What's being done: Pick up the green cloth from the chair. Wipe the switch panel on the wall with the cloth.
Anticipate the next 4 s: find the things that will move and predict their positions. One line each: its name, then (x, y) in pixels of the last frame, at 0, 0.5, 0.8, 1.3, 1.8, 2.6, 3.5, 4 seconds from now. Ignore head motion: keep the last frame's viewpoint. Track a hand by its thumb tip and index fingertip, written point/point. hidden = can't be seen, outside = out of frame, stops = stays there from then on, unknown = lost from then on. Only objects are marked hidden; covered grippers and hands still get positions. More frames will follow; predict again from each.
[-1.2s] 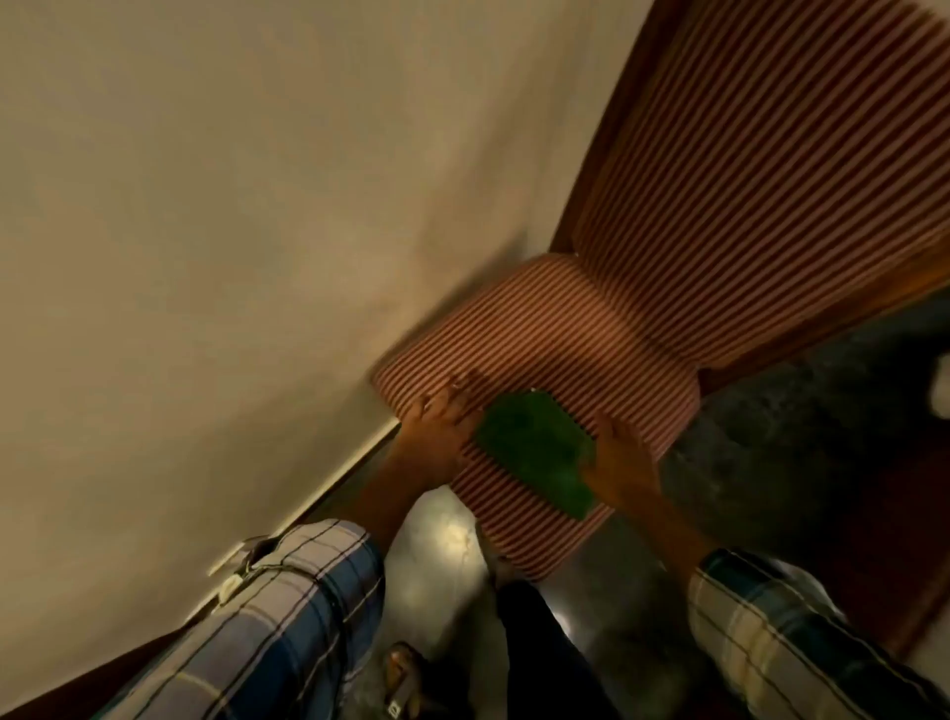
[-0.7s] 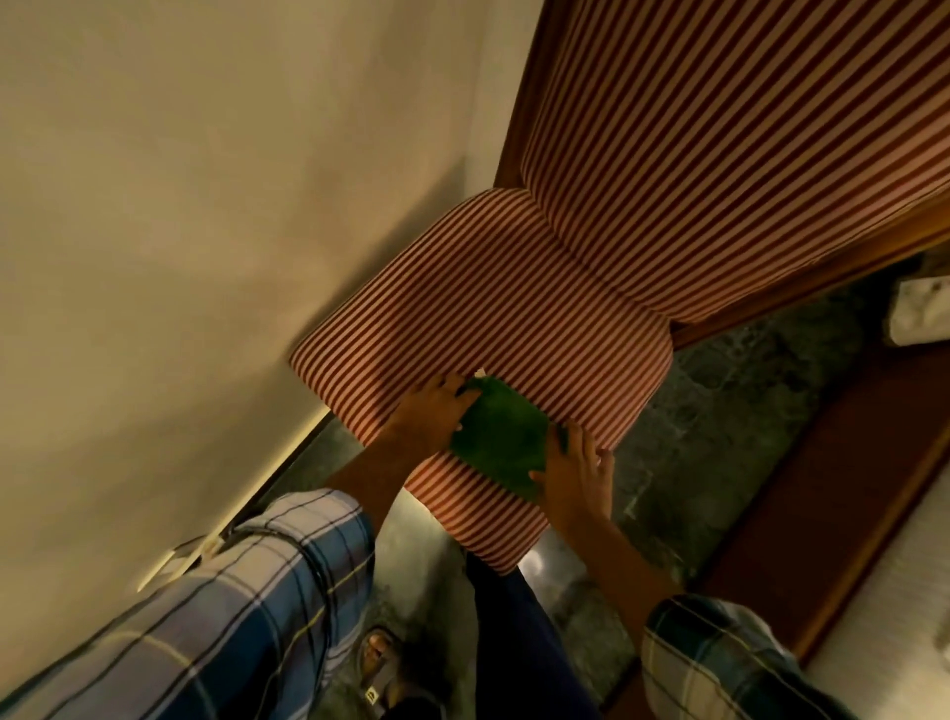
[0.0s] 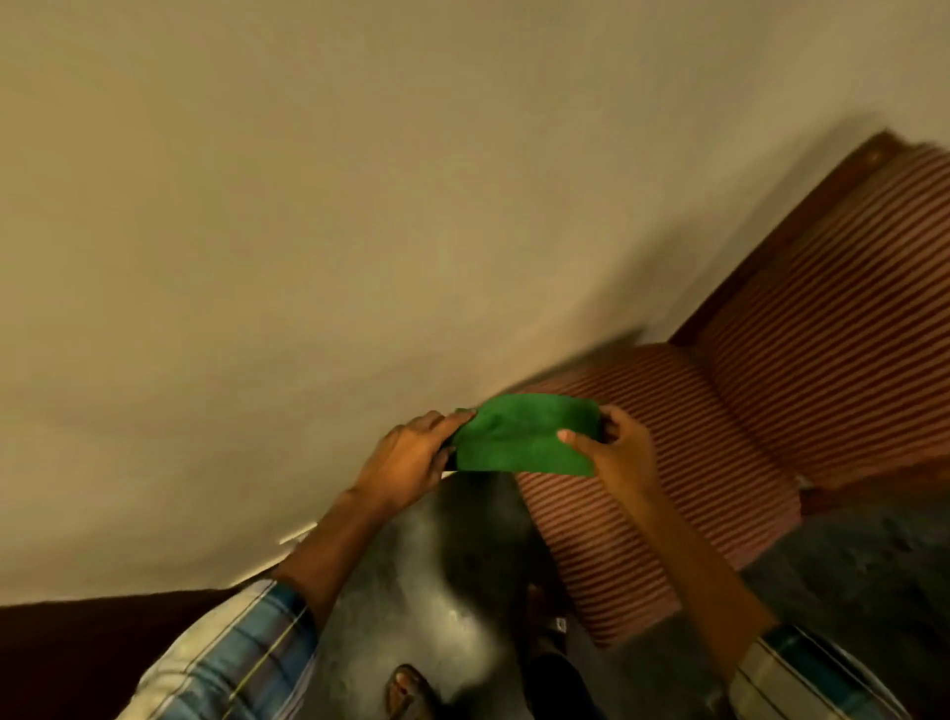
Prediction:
green cloth: (525, 435) outside outside outside outside outside outside outside
left hand: (449, 447)/(469, 403) outside outside unknown
right hand: (562, 440)/(579, 418) outside unknown

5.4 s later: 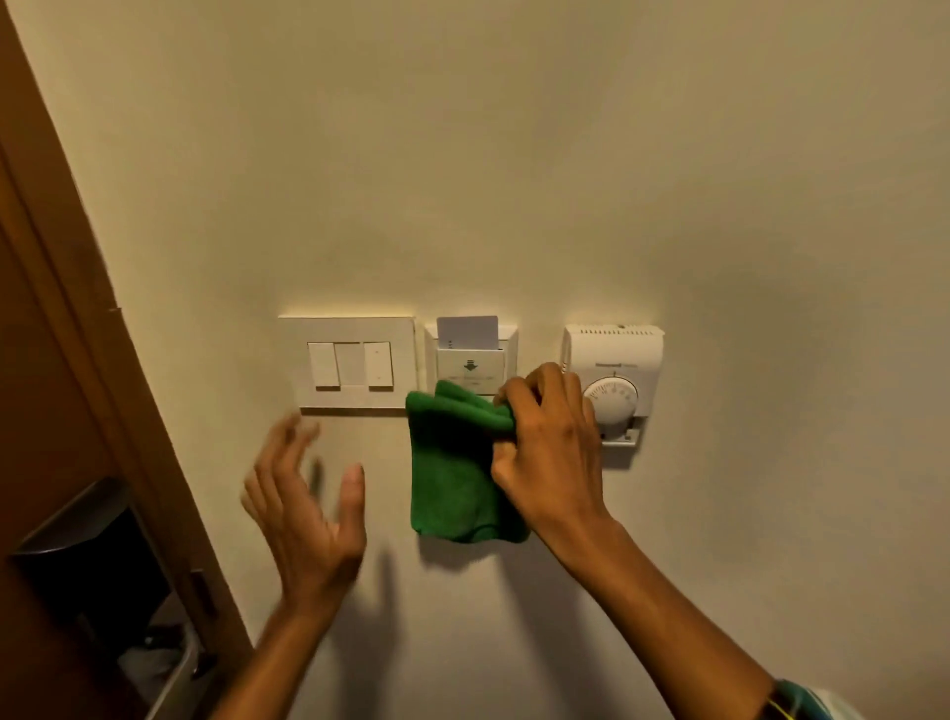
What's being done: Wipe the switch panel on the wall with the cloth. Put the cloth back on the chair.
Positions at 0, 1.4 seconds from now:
green cloth: (466, 466) outside
left hand: (353, 470)/(319, 421) outside
right hand: (504, 437)/(503, 402) outside

